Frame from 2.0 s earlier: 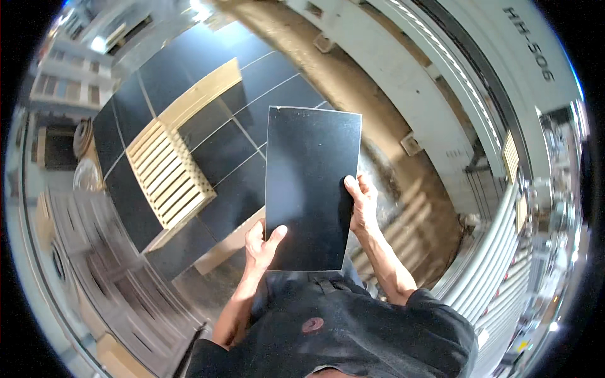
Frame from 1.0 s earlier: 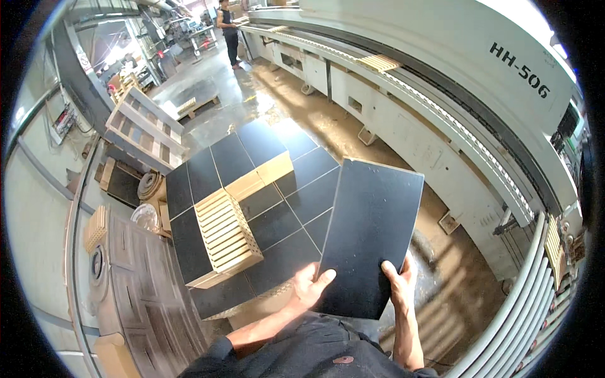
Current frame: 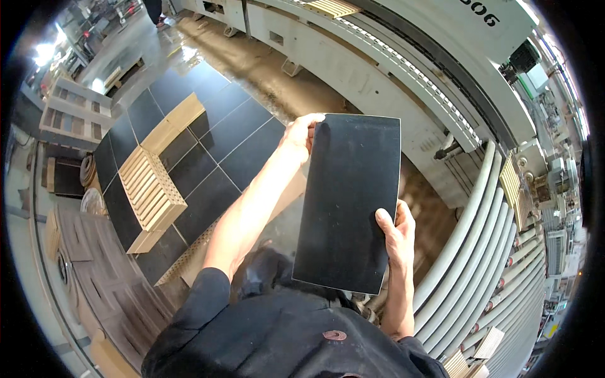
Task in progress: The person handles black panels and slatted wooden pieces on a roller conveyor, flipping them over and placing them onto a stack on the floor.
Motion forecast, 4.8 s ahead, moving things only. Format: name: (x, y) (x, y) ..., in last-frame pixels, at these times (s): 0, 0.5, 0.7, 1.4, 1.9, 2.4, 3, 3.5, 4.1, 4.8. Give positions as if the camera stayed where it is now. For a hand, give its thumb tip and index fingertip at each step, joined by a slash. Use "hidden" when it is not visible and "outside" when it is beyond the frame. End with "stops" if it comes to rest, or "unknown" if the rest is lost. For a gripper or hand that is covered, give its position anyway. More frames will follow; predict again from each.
slatted wooden panel with black back: (350, 202) (336, 178) (335, 165) (356, 169) (446, 370) (410, 370) stops
slatted wooden panel with black back: (514, 196) (514, 196) (514, 196) (514, 196) (514, 196) (514, 196) (511, 206) (498, 249) (478, 280) (496, 272)
slatted wooden panel with black back: (510, 180) (510, 180) (510, 180) (510, 180) (510, 180) (510, 180) (510, 180) (510, 180) (510, 180) (527, 218)
left hand: (320, 118)/(325, 122) (300, 103)/(302, 105) (298, 95)/(302, 98) (354, 119)/(351, 121) (447, 240)/(449, 235) (476, 217)/(476, 210) (516, 202)/(515, 195) (513, 229)/(512, 225) (508, 217)/(514, 209) (520, 211)/(516, 206)
right hand: (379, 209)/(382, 201) (365, 174)/(366, 165) (363, 159)/(365, 155) (388, 182)/(395, 172) (437, 374)/(450, 376) (409, 364)/(421, 366) (521, 233)/(517, 239) (510, 264)/(506, 260) (500, 285)/(494, 289) (523, 234)/(519, 237)

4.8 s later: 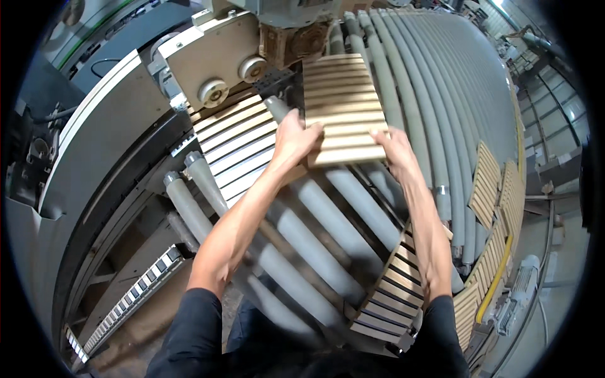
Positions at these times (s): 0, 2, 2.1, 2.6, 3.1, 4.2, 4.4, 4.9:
slatted wooden panel with black back: (343, 110) (409, 278) (406, 278) (415, 271) stops
slatted wooden panel with black back: (240, 146) (240, 146) (240, 146) (259, 140) (332, 270) outside outside outside
left hand: (322, 125)/(306, 121) (392, 289)/(391, 265) (357, 262)/(347, 238) (250, 176)/(235, 165) (292, 320)/(281, 297) outside outside outside
right hand: (370, 131)/(369, 130) (420, 316)/(430, 308) (428, 308)/(439, 297) (296, 158)/(301, 150) (367, 358)/(375, 321) outside outside outside

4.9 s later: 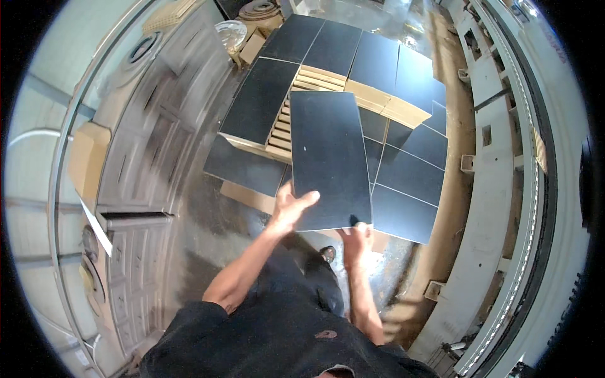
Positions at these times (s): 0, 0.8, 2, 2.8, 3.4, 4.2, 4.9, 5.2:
slatted wooden panel with black back: (330, 159) (310, 113) (297, 115) hidden hidden hidden hidden hidden
left hand: (317, 194)/(311, 181) (279, 145)/(277, 147) (300, 214)/(299, 215) (445, 370)/(445, 367) outside outside outside outside
right hand: (367, 220)/(369, 207) (326, 128)/(329, 127) (369, 242)/(376, 236) outside outside outside outside outside

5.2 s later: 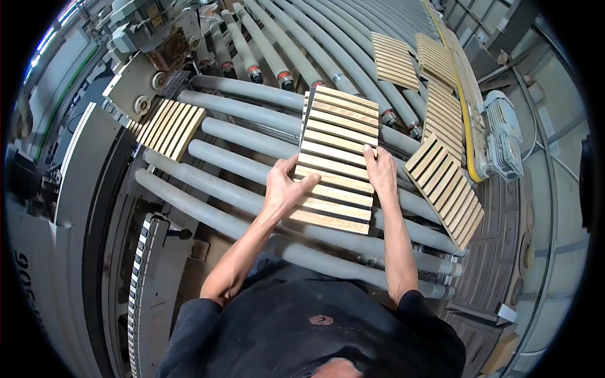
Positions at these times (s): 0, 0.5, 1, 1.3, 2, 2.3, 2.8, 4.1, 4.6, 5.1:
slatted wooden panel with black back: (308, 109) hidden hidden hidden hidden hidden hidden hidden (330, 142) (321, 151)
slatted wooden panel with black back: (171, 128) (171, 128) (157, 115) (151, 114) (130, 108) (168, 135) (233, 161) (333, 142) (355, 148) (329, 183)
left hand: (316, 177)/(305, 155) (313, 165)/(302, 144) (164, 136)/(156, 139) (171, 133)/(171, 134) (216, 190)/(186, 178) (241, 221)/(206, 194) (197, 204)/(188, 184) (317, 199)/(308, 207) (334, 220)/(318, 208) (289, 219)/(237, 172)
right hand: (365, 145)/(372, 155) (356, 138)/(363, 124) (230, 97)/(235, 91) (199, 114)/(204, 118) (171, 188)/(174, 156) (209, 196)/(211, 177) (253, 224)/(261, 228) (324, 96)/(326, 95) (388, 97)/(375, 65) (402, 140)/(405, 129)

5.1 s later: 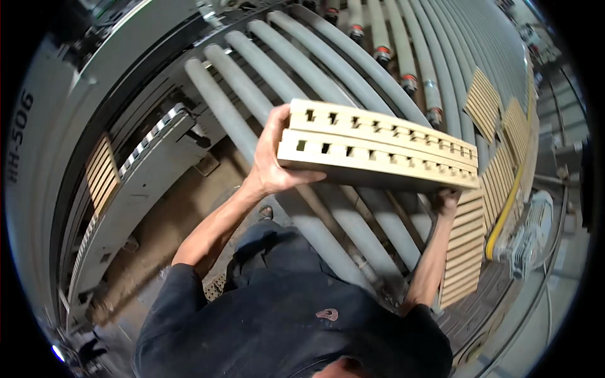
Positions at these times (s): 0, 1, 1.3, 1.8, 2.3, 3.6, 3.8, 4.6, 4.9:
slatted wooden panel with black back: (386, 123) (297, 168) (176, 276) hidden hidden hidden hidden hidden hidden
slatted wooden panel with black back: (384, 135) (299, 176) (180, 278) hidden hidden hidden hidden hidden hidden
slatted wooden panel with black back: (382, 148) (316, 165) (190, 263) hidden hidden hidden hidden hidden hidden
slatted wooden panel with black back: (378, 168) (314, 220) (213, 298) (213, 362) (230, 372) (225, 376) (225, 376) hidden hidden
slatted wooden panel with black back: (102, 173) (102, 173) (102, 173) (102, 173) (102, 173) (102, 173) (102, 173) (230, 22) (259, 22)
left hand: (325, 178)/(298, 102) (273, 260)/(211, 218) (208, 334)/(187, 317) (238, 370)/(242, 365) (248, 372)/(253, 365) (241, 367)/(245, 363) (240, 343)/(244, 339) (199, 76)/(197, 72) (243, 38)/(242, 39)
right hand: (454, 175)/(461, 167) (282, 184)/(291, 155) (189, 269)/(190, 233) (182, 363)/(179, 344) outside/(215, 371) (219, 355)/(212, 345) (224, 298)/(220, 289) (262, 44)/(272, 45) (281, 40)/(292, 46)

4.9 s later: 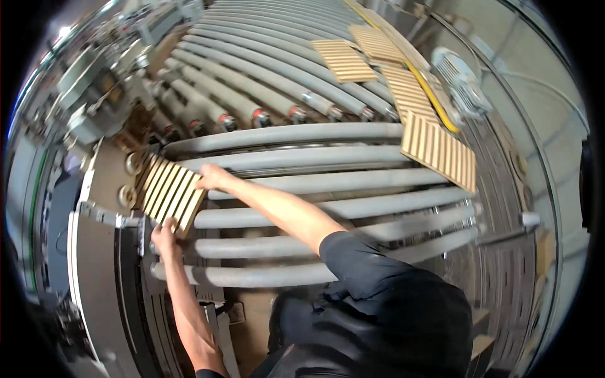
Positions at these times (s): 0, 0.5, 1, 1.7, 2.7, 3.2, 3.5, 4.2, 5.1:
slatted wooden panel with black back: (171, 194) (232, 202) (393, 179) (367, 157) (353, 188) (351, 182) stops
slatted wooden panel with black back: outside outside outside outside outside (164, 205) (186, 222) (298, 214) (344, 205)
left hand: (167, 215)/(165, 215) (230, 243)/(226, 232) (335, 245)/(346, 229) (375, 235)/(359, 216) (257, 209)/(235, 203) (175, 223)/(166, 225) (197, 251)/(196, 245) (264, 292)/(254, 273) (311, 250)/(273, 236)
right hand: (196, 188)/(206, 183) (312, 226)/(301, 206) (386, 122)/(351, 115) (415, 139)/(386, 125) (330, 140)/(332, 133) (188, 187)/(194, 179) (238, 219)/(235, 211) (316, 190)/(263, 167) (378, 197)/(370, 174)

